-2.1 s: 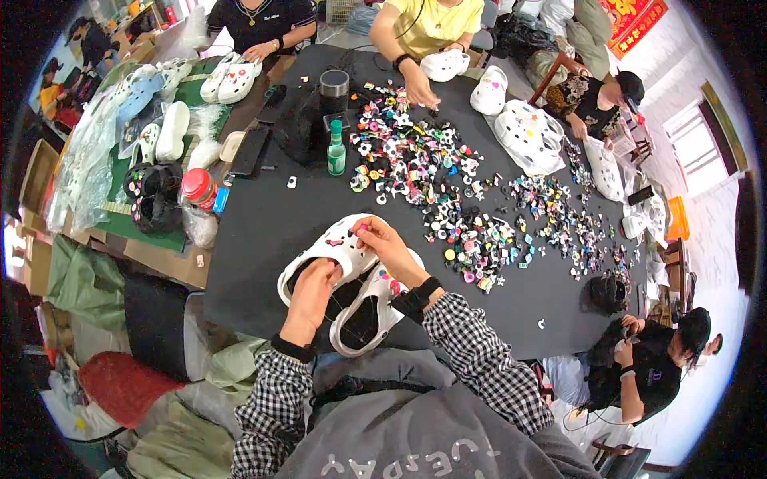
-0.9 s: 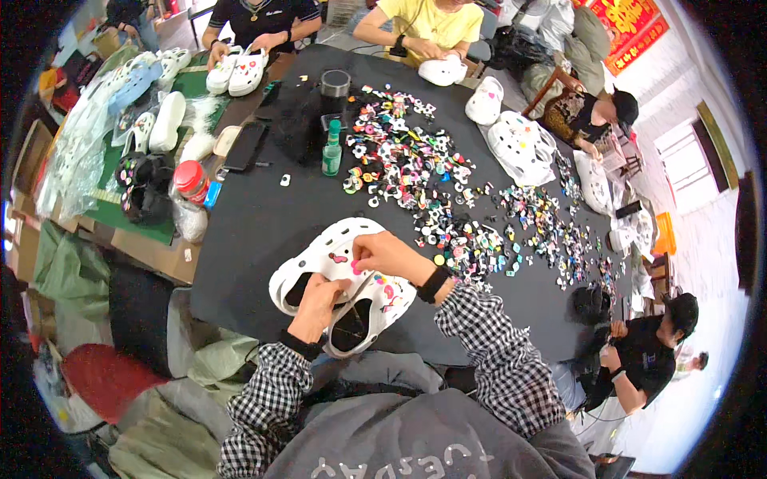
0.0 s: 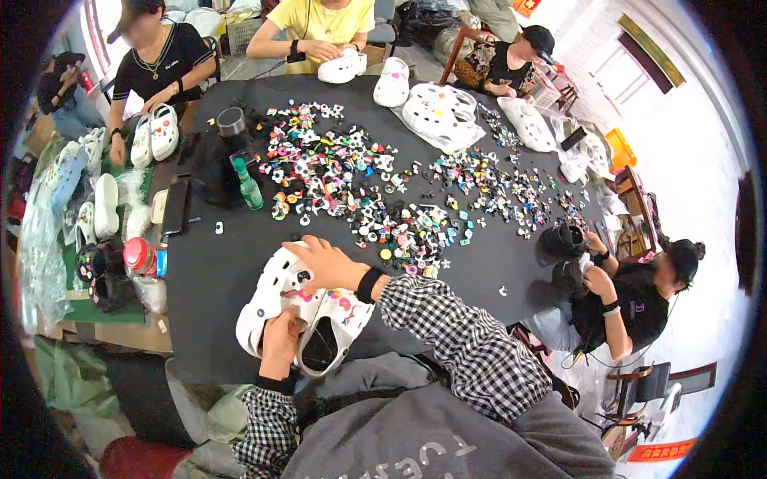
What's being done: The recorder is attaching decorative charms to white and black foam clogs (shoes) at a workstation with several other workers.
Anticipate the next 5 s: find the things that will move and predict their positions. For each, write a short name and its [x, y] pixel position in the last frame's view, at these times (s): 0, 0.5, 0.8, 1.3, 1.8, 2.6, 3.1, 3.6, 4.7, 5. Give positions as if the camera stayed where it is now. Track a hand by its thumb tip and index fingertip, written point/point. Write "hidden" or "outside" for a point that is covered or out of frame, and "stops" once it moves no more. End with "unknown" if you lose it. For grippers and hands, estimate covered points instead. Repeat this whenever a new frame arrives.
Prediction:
white foam clog with pink heart charm: [276, 295] [271, 290] [271, 290] [276, 286] [286, 277] [290, 278] [294, 272] [297, 267] [289, 272] [287, 281]
pink heart charm: [304, 295] [278, 281] [278, 281] [282, 278] [288, 268] [291, 272] [295, 267] [298, 262] [294, 268] [294, 273]
small pale pink charm: hidden hidden hidden hidden hidden hidden hidden hidden [374, 189] [331, 252]
left hand: [294, 311]/[295, 310] [240, 343]/[244, 326] [222, 372]/[223, 364] [271, 324]/[267, 312] [294, 294]/[279, 308] [292, 290]/[295, 306] [297, 289]/[300, 301] [298, 280]/[295, 299] [290, 288]/[290, 307] [291, 290]/[301, 300]
right hand: [310, 294]/[286, 241] [301, 347]/[291, 325] [299, 397]/[281, 383] [305, 389]/[291, 387] [305, 385]/[306, 381] [376, 230]/[369, 228] [353, 214]/[345, 193] [372, 200]/[365, 194] [378, 188]/[378, 188] [335, 255]/[333, 250]

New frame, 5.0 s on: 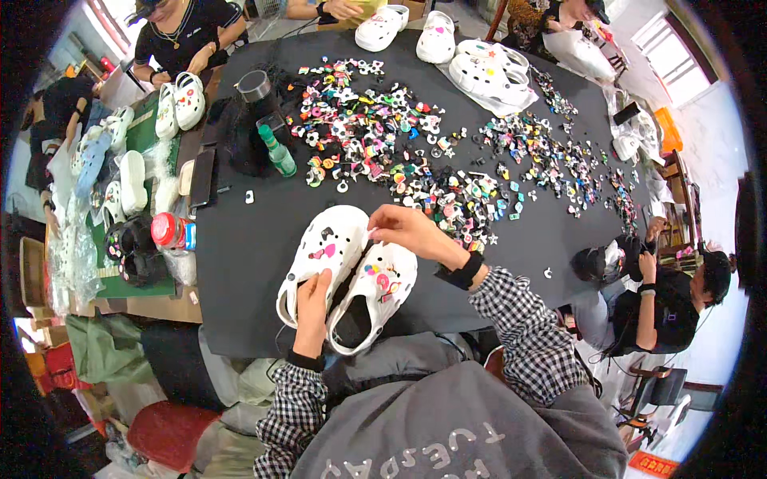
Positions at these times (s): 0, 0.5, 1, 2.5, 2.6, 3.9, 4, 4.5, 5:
small pale pink charm: [370, 231] [427, 209] hidden hidden hidden hidden hidden hidden hidden
left hand: [326, 270]/[336, 279] [329, 273]/[336, 279] [331, 271]/[329, 293] [328, 277]/[332, 296] [328, 277]/[331, 297] [328, 270]/[327, 292] [328, 272]/[326, 292] [324, 266]/[337, 287] [334, 279]/[327, 299]
right hand: [375, 235]/[373, 229] [424, 210]/[428, 208] [423, 171]/[414, 164] [355, 244]/[353, 237] [353, 243]/[352, 236] [346, 245]/[344, 207] [345, 244]/[343, 206] [351, 246]/[347, 212] [349, 249]/[335, 212]

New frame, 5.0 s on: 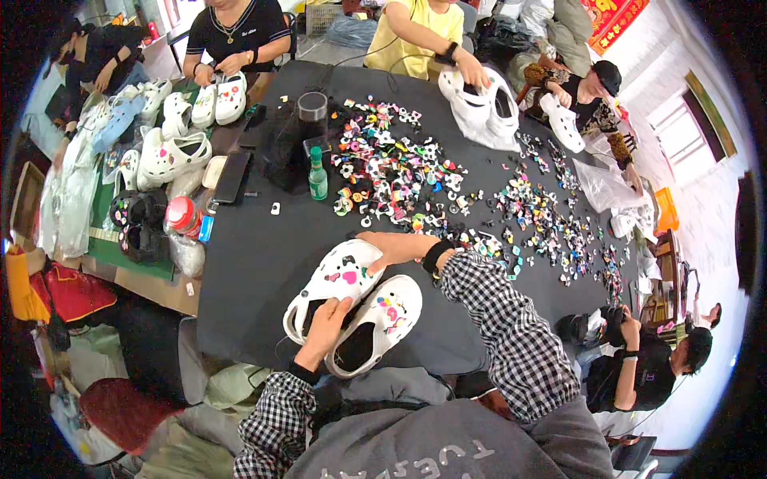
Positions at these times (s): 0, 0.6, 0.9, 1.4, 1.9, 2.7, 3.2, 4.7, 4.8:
white foam clog with pink heart charm: [336, 284] [331, 280] [340, 280] [342, 283] [337, 280] [332, 287] [321, 288] stops
pink heart charm: [350, 278] [344, 273] [348, 274] [345, 275] [343, 275] [340, 278] [329, 276] stops
green charm: [364, 271] [357, 269] [367, 267] [362, 267] [360, 266] [358, 269] [344, 264] stops
small dark charm: hidden hidden hidden hidden [428, 202] [376, 275] [337, 290] stops
left hand: [349, 301]/[337, 318] [345, 293]/[334, 314] [353, 301]/[342, 316] [345, 299]/[350, 305] [341, 295]/[333, 313] [337, 297]/[340, 305] [319, 294]/[329, 296] stops
right hand: [369, 276]/[359, 241] [360, 271]/[357, 235] [372, 273]/[384, 239] [444, 228]/[440, 227] [432, 203]/[428, 199] [382, 279]/[379, 271] [340, 294]/[341, 285] stops

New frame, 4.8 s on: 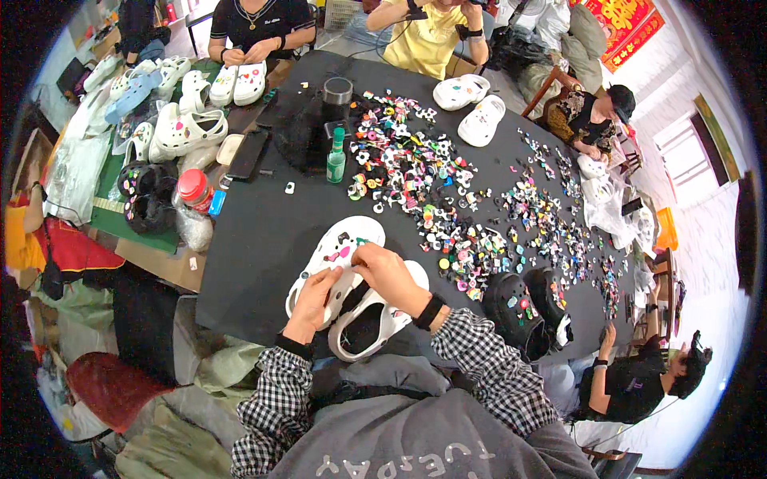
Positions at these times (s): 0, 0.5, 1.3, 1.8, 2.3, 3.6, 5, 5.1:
left hand: [337, 268]/[346, 272] [338, 270]/[347, 276] [345, 270]/[338, 290] [356, 283]/[345, 298] [358, 290]/[350, 299] [390, 286]/[406, 284] [385, 283]/[400, 280] [386, 284]/[401, 281]
right hand: [357, 268]/[359, 262] [351, 270]/[338, 228] [357, 270]/[346, 238] [389, 257]/[386, 242] [431, 289]/[431, 277] [429, 292]/[432, 273] [464, 244]/[465, 237] [463, 245]/[464, 239]

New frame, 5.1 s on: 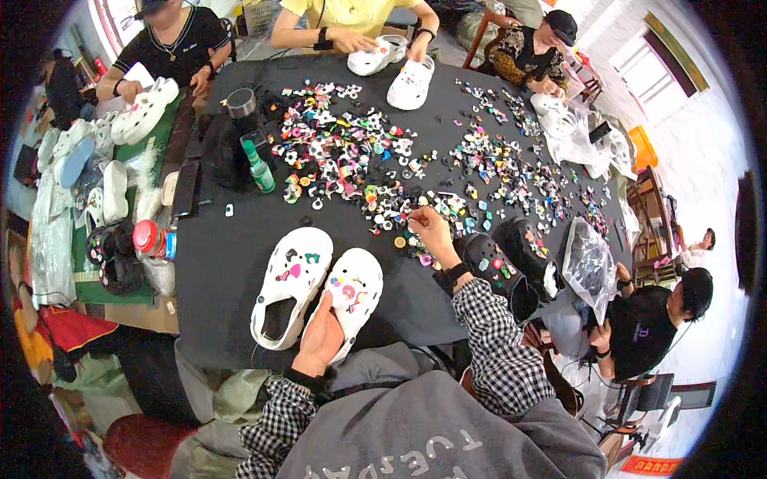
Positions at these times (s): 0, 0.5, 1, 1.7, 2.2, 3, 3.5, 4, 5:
small red and teal charm: [409, 216] [345, 263] [341, 273] hidden hidden hidden hidden hidden [344, 274]
left hand: [329, 291]/[348, 281] [333, 296]/[348, 284] [336, 296]/[350, 285] [334, 295]/[350, 282] [333, 296]/[351, 280] [334, 299]/[350, 282] [335, 297]/[351, 281] [337, 298]/[350, 284] [340, 302]/[352, 292]
right hand: [412, 223]/[413, 216] [350, 263]/[349, 257] [345, 274]/[344, 262] [342, 278]/[336, 257] [346, 280]/[336, 267] [345, 279]/[343, 260] [348, 281]/[343, 267] [346, 282]/[345, 260] [371, 324]/[365, 299]

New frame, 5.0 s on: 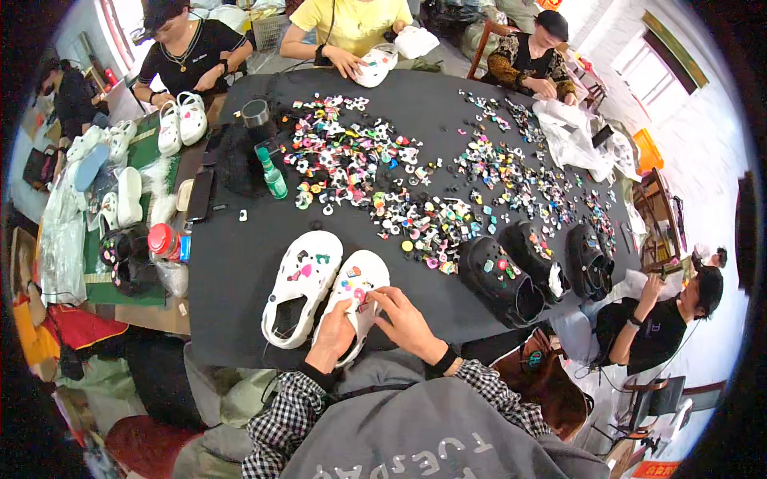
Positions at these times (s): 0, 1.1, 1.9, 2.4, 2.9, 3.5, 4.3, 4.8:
white foam clog with pink heart charm: [301, 285] [302, 285] [305, 290] [292, 309] [152, 187] [165, 151] stops
white foam clog with donut and balloon charms: [356, 299] [352, 304] [357, 307] [338, 345] [170, 208] [137, 190] stops
pink heart charm: [306, 271] [301, 273] [278, 303] hidden hidden hidden hidden hidden
green charm: [322, 259] [317, 260] [296, 290] hidden hidden hidden hidden hidden
small red and teal charm: [354, 272] [344, 272] [316, 308] hidden hidden hidden hidden hidden
left hand: [349, 299]/[361, 290] [266, 326]/[262, 308] [253, 390]/[249, 368] [197, 386]/[193, 368] [167, 406]/[171, 397] [168, 396]/[178, 389] [321, 306]/[327, 299] [360, 325]/[366, 317]
right hand: [379, 319]/[373, 294] [372, 323]/[365, 297] [283, 396]/[265, 356] [184, 371]/[201, 379] unknown

